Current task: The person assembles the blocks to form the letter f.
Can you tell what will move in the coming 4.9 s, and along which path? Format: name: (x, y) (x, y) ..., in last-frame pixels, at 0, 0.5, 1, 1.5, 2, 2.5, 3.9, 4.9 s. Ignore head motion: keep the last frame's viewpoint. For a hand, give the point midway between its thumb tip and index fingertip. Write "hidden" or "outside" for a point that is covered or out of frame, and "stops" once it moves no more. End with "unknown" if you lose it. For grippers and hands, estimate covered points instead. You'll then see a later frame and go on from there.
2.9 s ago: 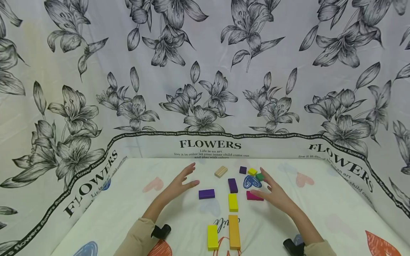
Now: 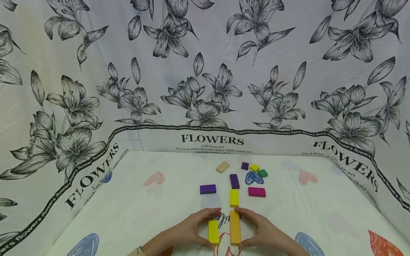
right hand: (230, 226) (230, 225) (229, 226) (230, 224) (230, 223) (230, 223) (245, 195) (258, 191)

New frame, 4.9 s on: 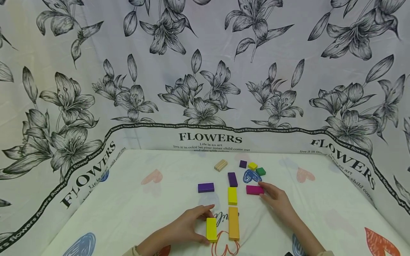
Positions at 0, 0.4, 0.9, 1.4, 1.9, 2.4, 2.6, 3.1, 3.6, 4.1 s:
yellow rectangular block: (211, 230) (216, 230) (221, 232) (227, 240) (233, 246) (235, 248) stops
left hand: (211, 224) (213, 225) (218, 227) (225, 233) (230, 239) (234, 245) (234, 245) (235, 247) (234, 247) (231, 246)

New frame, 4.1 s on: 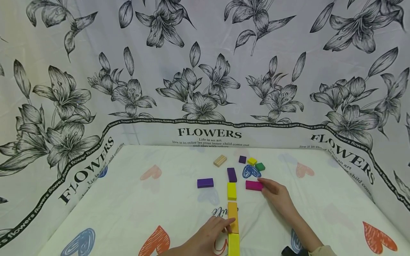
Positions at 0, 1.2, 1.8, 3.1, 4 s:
left hand: (230, 241) (230, 225) stops
right hand: (257, 184) (257, 184) (256, 184) (242, 180) (231, 185)

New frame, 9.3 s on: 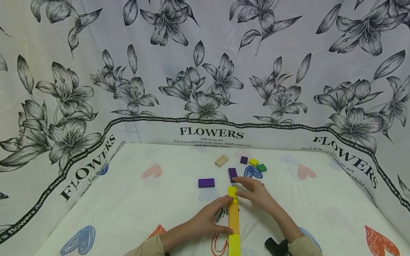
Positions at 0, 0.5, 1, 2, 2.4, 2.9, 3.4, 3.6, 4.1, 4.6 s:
magenta rectangular block: (258, 185) (258, 185) (258, 185) (258, 185) (258, 185) (258, 185) (256, 186) (256, 186) (251, 186) (246, 190)
right hand: (230, 187) (229, 180) (219, 178) (232, 178) (243, 181) (253, 184) (256, 187) (256, 187) (252, 187) (247, 189)

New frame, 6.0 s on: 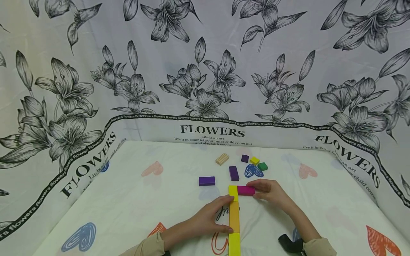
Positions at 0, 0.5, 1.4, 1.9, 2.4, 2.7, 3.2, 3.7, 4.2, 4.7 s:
right hand: (246, 191) (246, 190) (245, 187) (244, 180) (243, 179) (241, 181) (242, 185) (244, 188) stops

